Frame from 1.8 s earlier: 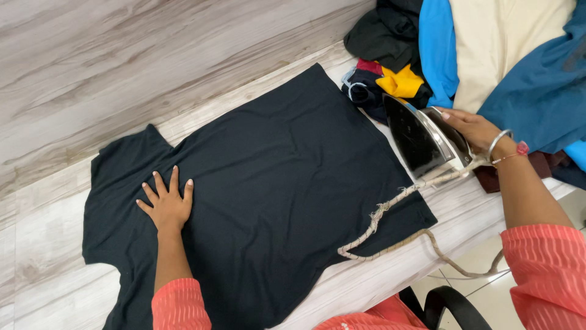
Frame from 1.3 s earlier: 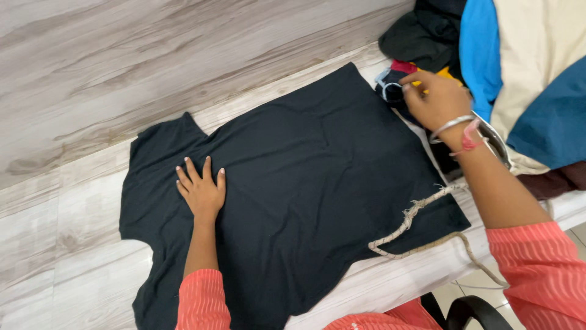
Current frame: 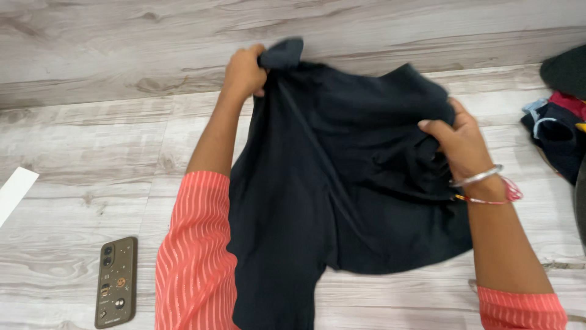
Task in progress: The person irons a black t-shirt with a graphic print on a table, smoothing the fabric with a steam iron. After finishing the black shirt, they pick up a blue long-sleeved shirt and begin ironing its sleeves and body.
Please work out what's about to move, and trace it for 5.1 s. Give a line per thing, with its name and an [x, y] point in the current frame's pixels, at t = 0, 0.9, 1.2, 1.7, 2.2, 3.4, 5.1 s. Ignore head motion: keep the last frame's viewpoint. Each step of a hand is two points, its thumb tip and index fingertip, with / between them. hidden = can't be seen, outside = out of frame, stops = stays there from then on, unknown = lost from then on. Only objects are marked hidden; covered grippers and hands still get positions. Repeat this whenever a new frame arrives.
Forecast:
black Pink Floyd t-shirt: [330, 174] [215, 183] [218, 189] [184, 205] [199, 198] [188, 186] [188, 186]
left hand: [262, 70]/[262, 58] [197, 197]/[180, 186] [162, 180]/[152, 176] [73, 178]/[75, 170] [218, 188]/[198, 171] [489, 180]/[498, 170] [498, 173]/[503, 170]
right hand: [421, 125]/[422, 107] [264, 200]/[257, 183] [270, 222]/[270, 194] [227, 282]/[224, 241] [325, 188]/[329, 167] outside outside

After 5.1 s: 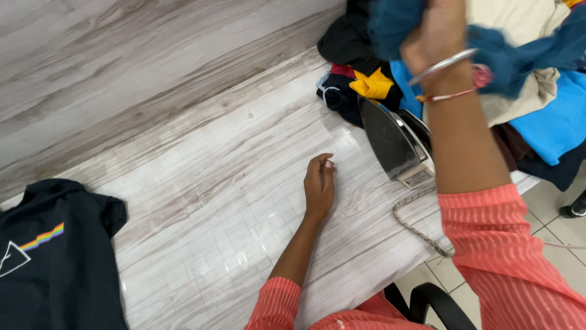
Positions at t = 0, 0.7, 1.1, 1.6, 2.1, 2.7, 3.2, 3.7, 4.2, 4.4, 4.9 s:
black Pink Floyd t-shirt: [55, 266] [55, 266] [55, 266] [55, 266] [55, 266] [55, 266] [55, 266] outside outside stops
teal long-sleeved 1976 shirt: [490, 55] [291, 185] [205, 224] [198, 240] [147, 247] [128, 220] [191, 196] [189, 201] [181, 194] [185, 197] [183, 201]
left hand: [328, 162]/[332, 157] [115, 241]/[113, 236] [182, 249]/[154, 244] [160, 283]/[114, 272] [64, 322]/[56, 306] outside [113, 243]/[94, 238] [92, 221]/[74, 217] [162, 216]/[143, 205] [180, 238]/[160, 225] [183, 269]/[167, 250]
right hand: outside [196, 189]/[192, 194] [225, 197]/[228, 181] [219, 206]/[230, 195] [281, 127]/[290, 118] [277, 53]/[294, 17] [278, 164]/[281, 141] [282, 169]/[283, 146] [280, 157]/[284, 140] [283, 153]/[284, 141] [291, 218]/[298, 199]

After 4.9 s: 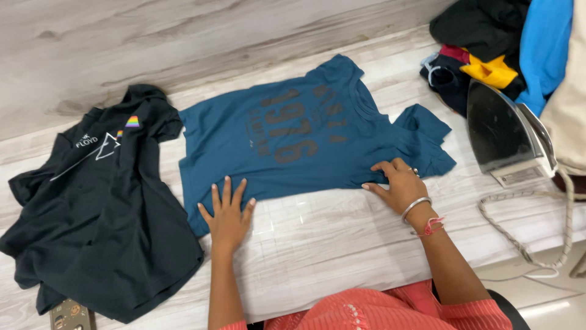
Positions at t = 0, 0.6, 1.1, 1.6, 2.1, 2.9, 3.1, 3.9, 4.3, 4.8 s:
teal long-sleeved 1976 shirt: [286, 136] [281, 134] [281, 129] [269, 108] [265, 104] [273, 107] [267, 98] [256, 103] stops
corded steam iron: [508, 135] [508, 135] [508, 135] [508, 135] [508, 135] [508, 135] [508, 135] [508, 135] [498, 138] [365, 167]
left hand: [255, 201]/[244, 181] [366, 152]/[351, 150] [327, 140]/[328, 140] [323, 89]/[318, 75] [311, 86]/[307, 84] [324, 122]/[314, 104] [305, 106]/[298, 91] [365, 212]/[364, 185] [371, 219]/[373, 193] [360, 247]/[356, 234]
right hand: [365, 185]/[376, 170] [408, 164]/[418, 141] [405, 97]/[401, 85] [423, 160]/[412, 141] [410, 186]/[394, 165] [383, 177]/[381, 164] [373, 181]/[366, 161] [561, 119]/[563, 108] [513, 138]/[524, 137] [366, 154]/[357, 134]

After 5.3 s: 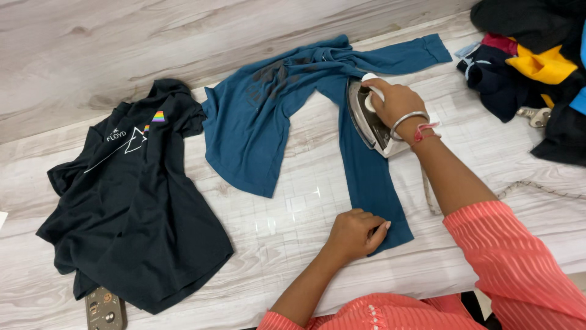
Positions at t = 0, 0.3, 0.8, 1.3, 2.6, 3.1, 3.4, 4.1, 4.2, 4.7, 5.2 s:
corded steam iron: [375, 117] [373, 116] [364, 138] [355, 133] [374, 155] [374, 151] [379, 155] [393, 178] [399, 164] [375, 201] [382, 184]
left hand: [390, 225]/[383, 229] [376, 212]/[377, 214] [340, 197]/[345, 183] [343, 196]/[350, 183] [316, 136]/[314, 120] [328, 146]/[325, 125] stops
right hand: [373, 96]/[367, 84] [372, 98]/[371, 76] [362, 122]/[353, 99] [355, 116]/[342, 99] [368, 133]/[365, 110] [368, 134]/[359, 120] [373, 140]/[361, 133] [380, 157]/[371, 155] [385, 140]/[377, 138] [368, 184]/[361, 183] [373, 171]/[365, 168]

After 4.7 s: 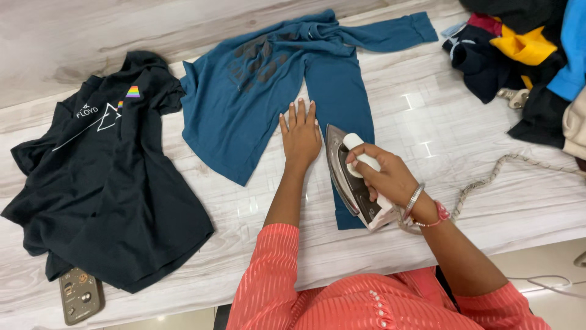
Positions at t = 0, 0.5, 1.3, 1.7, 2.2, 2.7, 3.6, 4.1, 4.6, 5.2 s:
teal long-sleeved 1976 shirt: [259, 78] [259, 78] [279, 87] [269, 78] [272, 83] [293, 94] [293, 91] [301, 111] [291, 109] [291, 109]
corded steam iron: [362, 179] [370, 162] [368, 144] [355, 110] [363, 113] [408, 111] [358, 93] [423, 108] [285, 142] [264, 109]
left hand: [314, 122]/[311, 103] [314, 123]/[312, 103] [357, 168]/[337, 141] [355, 176]/[332, 145] [345, 155]/[336, 135] [386, 180]/[383, 154] [389, 204]/[387, 176] [284, 175]/[267, 155] [229, 175]/[214, 160] [231, 187]/[216, 171]
right hand: [354, 164]/[348, 163] [360, 151]/[352, 148] [360, 128]/[351, 125] [348, 89]/[340, 90] [356, 94]/[349, 93] [398, 93]/[389, 91] [344, 73]/[336, 72] [420, 87]/[409, 84] [272, 127]/[264, 125] [244, 90]/[238, 92]

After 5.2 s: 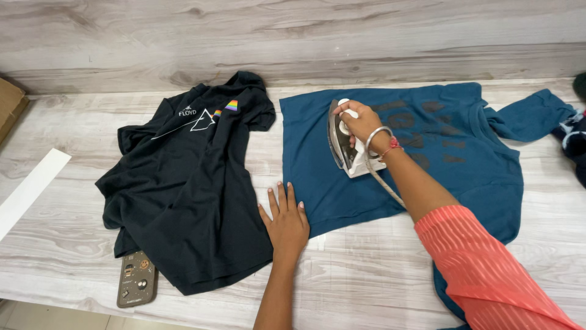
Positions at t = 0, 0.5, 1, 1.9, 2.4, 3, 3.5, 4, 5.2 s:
teal long-sleeved 1976 shirt: [403, 147] [403, 147] [403, 147] [408, 171] [395, 183] [364, 166] [363, 162] [373, 157] [373, 175]
corded steam iron: [353, 139] [367, 145] [393, 163] [347, 160] [367, 171] [399, 174] [462, 185] outside [580, 201]
left hand: [300, 204]/[288, 185] [304, 213]/[290, 194] [315, 235]/[295, 214] [316, 198]/[303, 178] [304, 169]/[295, 155] [297, 157]/[285, 141] [292, 156]/[281, 140] [301, 156]/[289, 141] [414, 185]/[415, 172]
right hand: [341, 118]/[333, 118] [357, 122]/[349, 121] [378, 139]/[369, 135] [339, 142]/[328, 142] [362, 145]/[352, 145] [394, 155]/[385, 152] [457, 164]/[444, 161] outside [447, 147]/[477, 137]

